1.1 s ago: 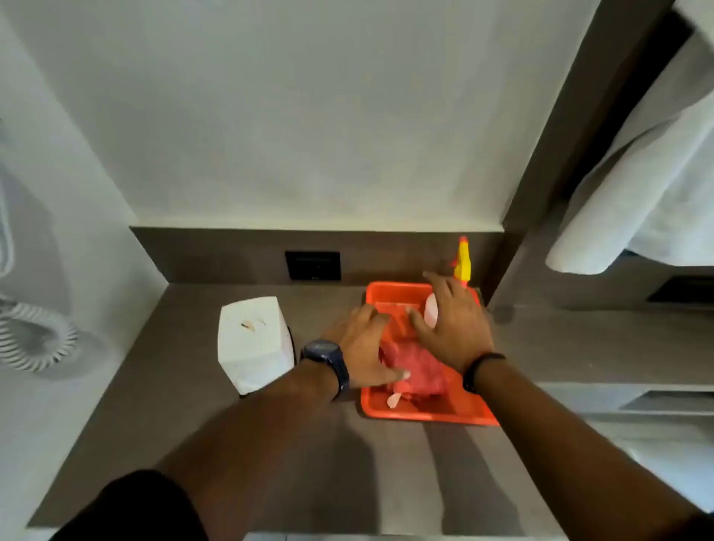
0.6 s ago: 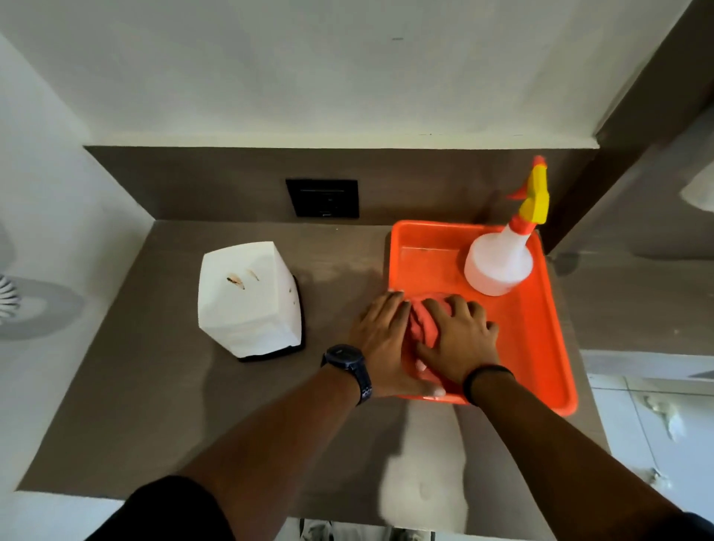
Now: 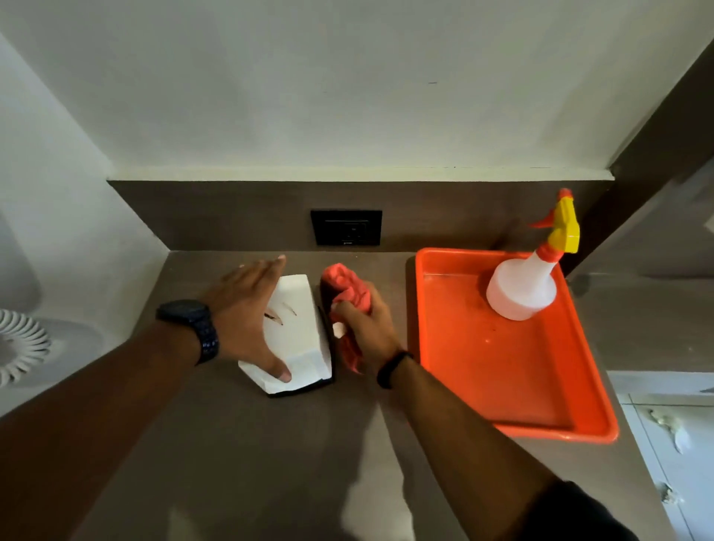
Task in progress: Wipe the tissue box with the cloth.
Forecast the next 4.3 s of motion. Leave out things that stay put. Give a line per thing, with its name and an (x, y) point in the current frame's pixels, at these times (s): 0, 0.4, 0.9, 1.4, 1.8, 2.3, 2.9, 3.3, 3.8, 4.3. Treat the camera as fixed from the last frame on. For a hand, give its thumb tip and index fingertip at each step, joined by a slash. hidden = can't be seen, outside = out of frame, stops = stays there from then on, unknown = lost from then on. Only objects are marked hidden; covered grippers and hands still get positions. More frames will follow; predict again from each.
red cloth: (347, 303) (324, 315) (328, 327) (325, 312) (318, 303) (314, 304) (312, 302) (312, 328) (318, 341) (320, 324)
left hand: (294, 378)/(282, 255) (285, 377)/(283, 274) (287, 379)/(282, 273) (284, 379)/(282, 274) (281, 386)/(280, 282) (276, 390)/(282, 284) stops
right hand: (334, 313)/(333, 288) (328, 305)/(320, 295) (325, 315)/(321, 306) (327, 296)/(318, 291) (318, 290)/(311, 283) (316, 293)/(312, 282) (317, 289)/(310, 283) (317, 310)/(310, 302) (324, 319)/(315, 311) (329, 300)/(314, 305)

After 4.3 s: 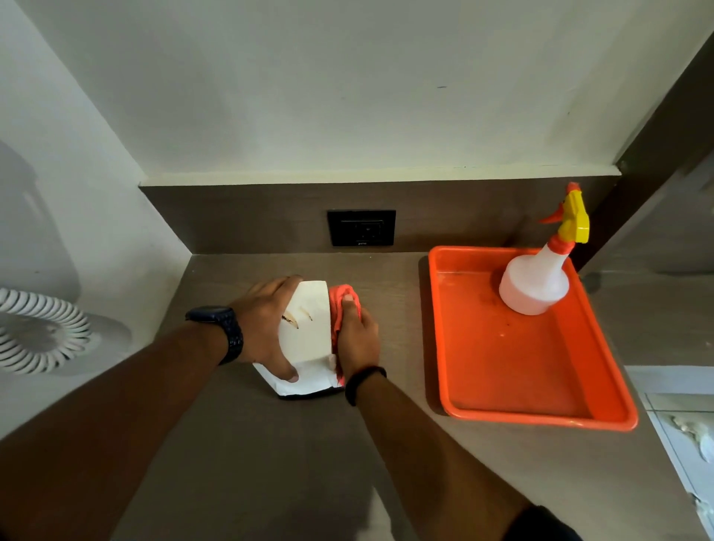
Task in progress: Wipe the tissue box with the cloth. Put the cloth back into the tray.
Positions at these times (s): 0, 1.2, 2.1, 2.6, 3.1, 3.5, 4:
red cloth: (341, 313) (286, 301) (302, 304) (300, 309) (299, 308) (445, 303) (496, 350)
left hand: (298, 380)/(302, 276) (297, 366)/(234, 253) (299, 368)/(265, 262) (298, 369)/(266, 264) (300, 366)/(270, 267) (326, 336)/(292, 257) (480, 373)/(459, 301)
right hand: (348, 292)/(332, 299) (262, 295)/(274, 282) (287, 303)/(294, 284) (285, 318)/(292, 298) (289, 312)/(287, 292) (447, 288)/(441, 288) (467, 351)/(466, 324)

